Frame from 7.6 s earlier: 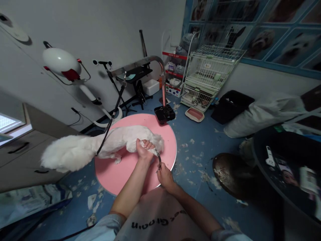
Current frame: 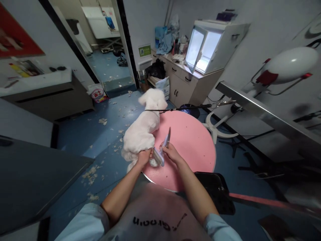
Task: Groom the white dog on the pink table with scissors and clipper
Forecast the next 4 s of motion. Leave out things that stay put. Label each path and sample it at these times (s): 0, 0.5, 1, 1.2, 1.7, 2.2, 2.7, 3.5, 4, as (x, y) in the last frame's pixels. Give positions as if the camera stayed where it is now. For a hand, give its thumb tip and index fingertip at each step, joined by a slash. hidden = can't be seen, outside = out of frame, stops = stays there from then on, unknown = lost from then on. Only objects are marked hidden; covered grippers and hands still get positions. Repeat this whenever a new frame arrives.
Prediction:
metal grooming scissors: (169, 137) (165, 143) (166, 146) (161, 148) (161, 146) (160, 161) (160, 174) (160, 171) (161, 174)
purple slicker brush: (160, 155) (158, 154) (154, 154) (152, 157) (151, 159) stops
white dog: (143, 130) (147, 130) (151, 129) (151, 129) (153, 130) stops
right hand: (162, 147)/(162, 148) (159, 149)/(161, 149) (156, 150)/(158, 151) (154, 152)/(156, 153) (156, 150)/(157, 151) unknown

